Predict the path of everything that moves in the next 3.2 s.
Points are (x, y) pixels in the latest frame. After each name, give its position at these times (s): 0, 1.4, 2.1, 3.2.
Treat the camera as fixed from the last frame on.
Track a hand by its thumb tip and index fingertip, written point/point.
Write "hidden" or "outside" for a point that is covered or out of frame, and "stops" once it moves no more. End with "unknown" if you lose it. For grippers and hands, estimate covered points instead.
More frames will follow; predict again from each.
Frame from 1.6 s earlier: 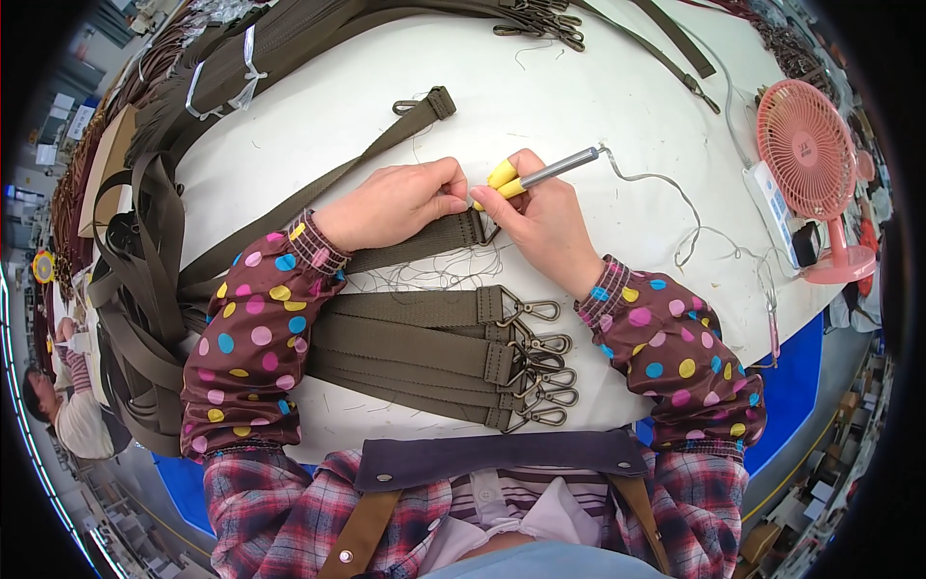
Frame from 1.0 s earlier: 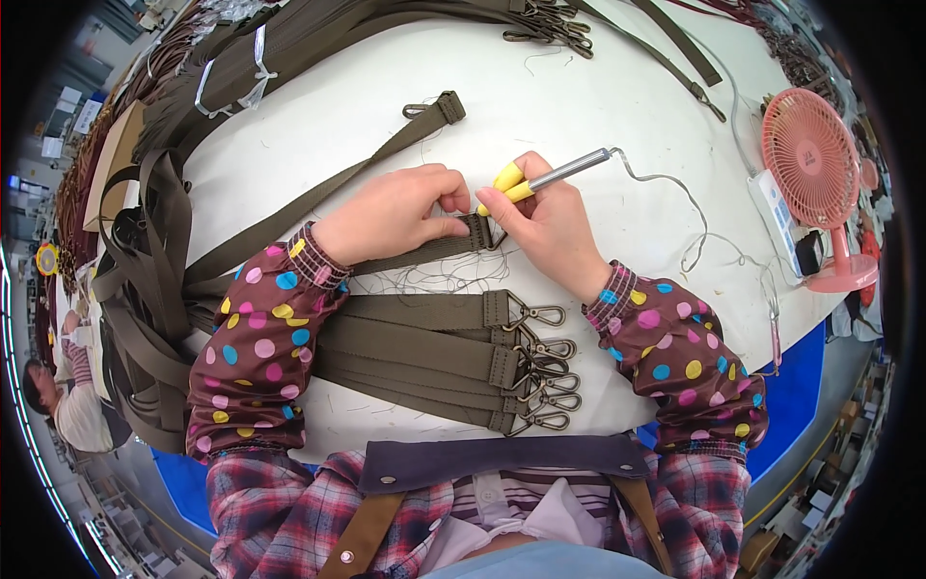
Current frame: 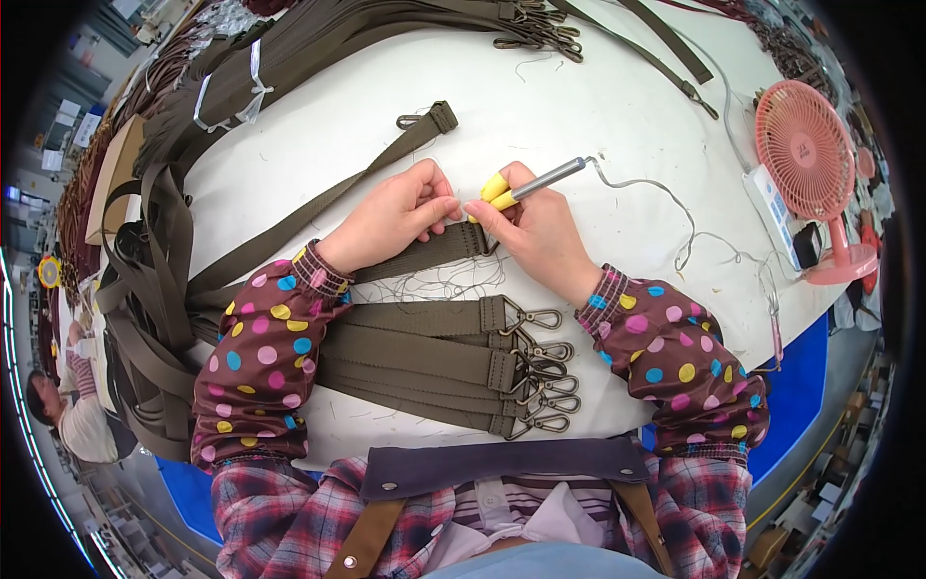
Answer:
yellow and silver corded heat pen: (530, 187) (522, 232) (521, 233) (540, 234)
olive strap with metal hook: (412, 258) (450, 246) stops
left hand: (453, 202)/(445, 203) (463, 224)/(443, 224) (464, 232)/(443, 226) (457, 271)/(446, 246)
right hand: (468, 205)/(499, 200) (494, 237)/(494, 210) (496, 237)/(502, 217) (516, 243)/(515, 219)

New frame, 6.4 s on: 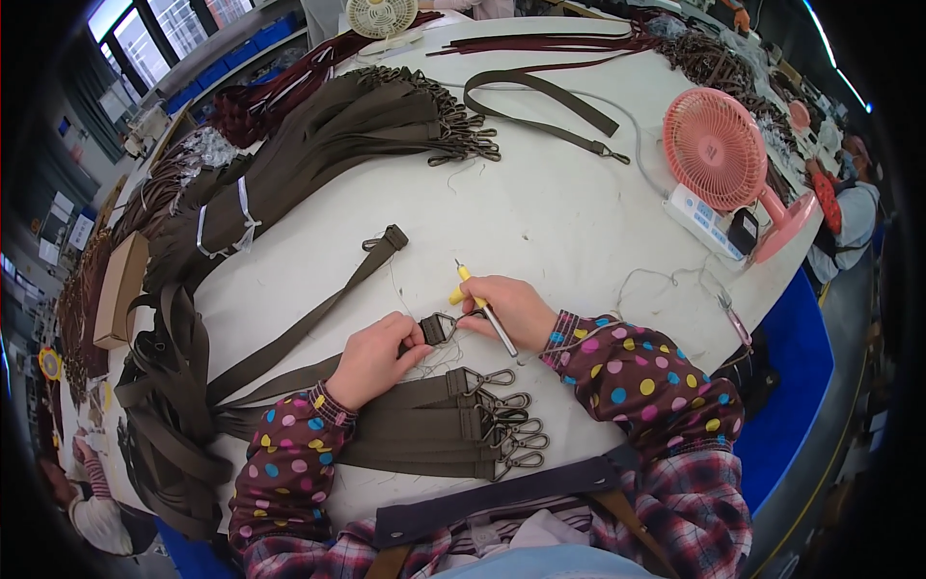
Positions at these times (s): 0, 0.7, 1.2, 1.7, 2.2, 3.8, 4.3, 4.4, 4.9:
yellow and silver corded heat pen: (488, 311) (486, 310) (501, 306) (485, 282) (479, 291) hidden (484, 289) (484, 288) (477, 279)
olive strap with metal hook: (421, 334) (419, 333) (420, 335) (419, 339) (417, 340) (411, 350) stops
right hand: (463, 325)/(465, 299) (462, 323)/(462, 295) (469, 296)/(461, 282) (441, 308)/(454, 306) (438, 319)/(453, 309) unknown

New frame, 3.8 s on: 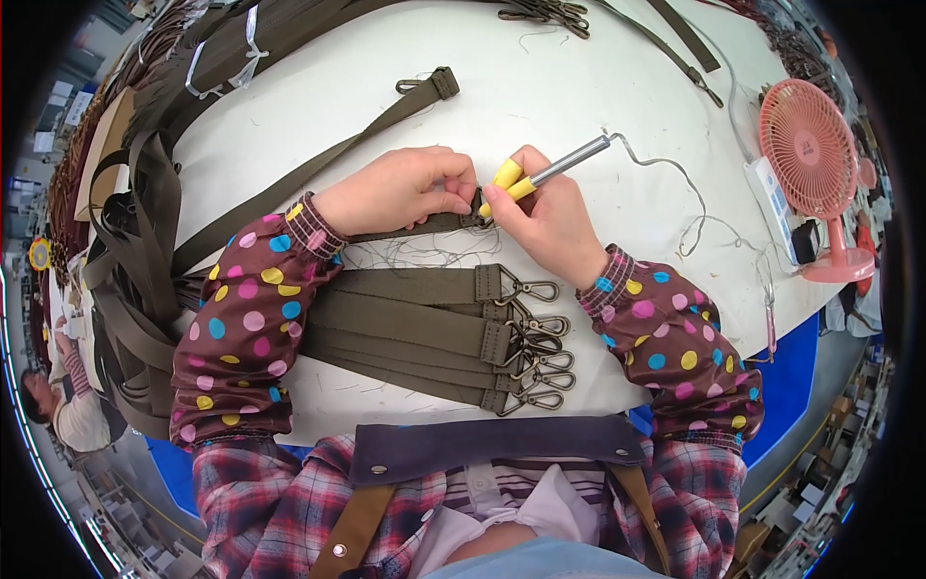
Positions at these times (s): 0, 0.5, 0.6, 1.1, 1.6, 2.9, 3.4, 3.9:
yellow and silver corded heat pen: hidden (544, 173) (544, 173) (540, 159) (535, 161) (543, 156) (552, 208) (579, 190)
olive strap with metal hook: (427, 224) (425, 223) (424, 223) (428, 221) (431, 219) (432, 216) (422, 267) (418, 265)
olive strap with metal hook: (378, 124) (378, 124) (378, 124) (378, 124) (378, 124) (378, 124) (378, 124) (424, 148)
left hand: (461, 207)/(458, 200) (462, 208)/(457, 198) (465, 205)/(457, 194) (458, 186)/(444, 185) (459, 184)/(446, 185) (455, 173)/(448, 172) (475, 243)/(453, 237) (413, 164)/(434, 143)

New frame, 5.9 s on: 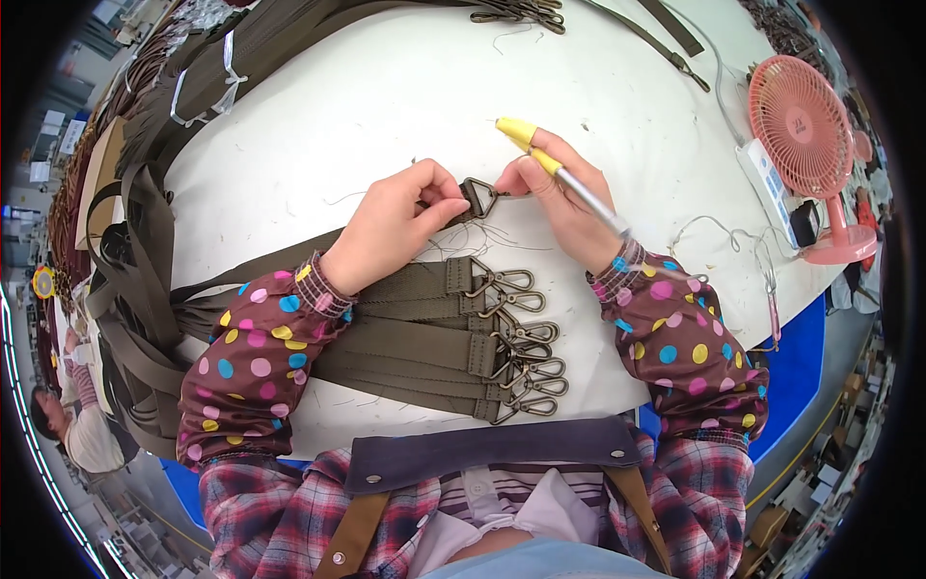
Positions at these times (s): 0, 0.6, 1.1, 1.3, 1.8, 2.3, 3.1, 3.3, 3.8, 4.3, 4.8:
yellow and silver corded heat pen: (573, 184) (540, 161) (537, 162) (536, 161) (535, 156) (533, 160) (538, 154) (540, 151) (533, 154) (539, 143) (554, 139)
olive strap with metal hook: (434, 210) (436, 215) (436, 215) (435, 215) (411, 228) (409, 229) (416, 224) (419, 223) (420, 225) (437, 220) (461, 210)
left hand: (462, 212)/(449, 205) (449, 193)/(440, 194) unknown
right hand: (513, 168)/(508, 154) (475, 184)/(505, 183) (476, 184)/(502, 183) (474, 184)/(504, 183) (473, 175)/(495, 180) (470, 181)/(498, 183) (470, 177)/(498, 177) (474, 165)/(502, 167) (471, 168)/(502, 167) (487, 151)/(498, 156) (514, 137)/(523, 154)

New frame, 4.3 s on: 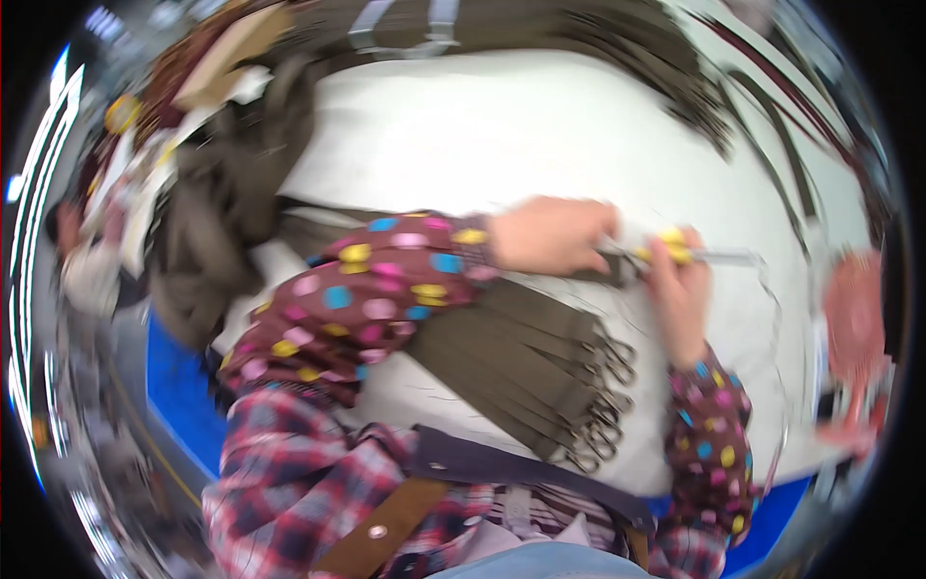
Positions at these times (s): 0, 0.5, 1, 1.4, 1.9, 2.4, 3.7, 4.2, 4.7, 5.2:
yellow and silver corded heat pen: (692, 255) (701, 257) (685, 258) (691, 268) (686, 263) (683, 262) (696, 317) (704, 291) (692, 295) (693, 298)
olive strap with metal hook: (586, 272) (606, 272) (574, 276) (577, 279) (576, 276) (575, 275) (601, 285) stops
left hand: (602, 267)/(605, 236) (621, 253)/(609, 242) (603, 239)/(590, 242) (615, 246)/(604, 245) (615, 243)/(602, 244) (615, 245)/(601, 243) (599, 305)/(604, 273) (608, 306)/(610, 285) (601, 292)/(598, 273) (598, 294)/(595, 284)
right hand: (651, 239)/(656, 247) (674, 239)/(671, 255) (639, 243)/(648, 248) (643, 253)/(656, 261) (636, 251)/(653, 260) (635, 249)/(654, 258) (659, 284)/(652, 255) (655, 287)/(660, 289) (640, 293)/(649, 289) (643, 294)/(652, 293)

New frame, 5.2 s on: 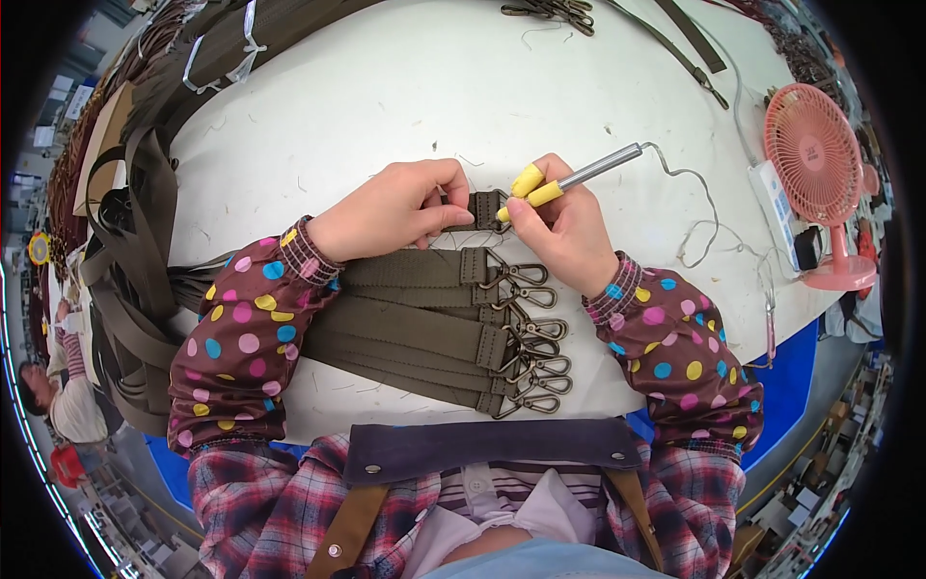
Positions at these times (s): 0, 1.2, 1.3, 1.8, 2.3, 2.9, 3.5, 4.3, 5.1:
yellow and silver corded heat pen: (569, 181) (556, 185) (555, 185) (570, 166) (577, 164) (564, 168) (580, 180) (561, 183) (560, 171)
left hand: (461, 222)/(454, 213) (464, 205)/(454, 204) (464, 202)/(454, 202) (465, 171)/(456, 172) (477, 193)/(467, 188) (476, 184)/(466, 190) (463, 211)/(467, 189) (474, 215)/(473, 205) (470, 185)/(465, 185)
right hand: (506, 201)/(519, 196) (498, 209)/(514, 197) (497, 209)/(512, 198) (506, 181)/(522, 175) (514, 175)/(529, 171) (504, 185)/(521, 177) (520, 196)/(533, 187) (502, 209)/(517, 198) (499, 187)/(515, 181)

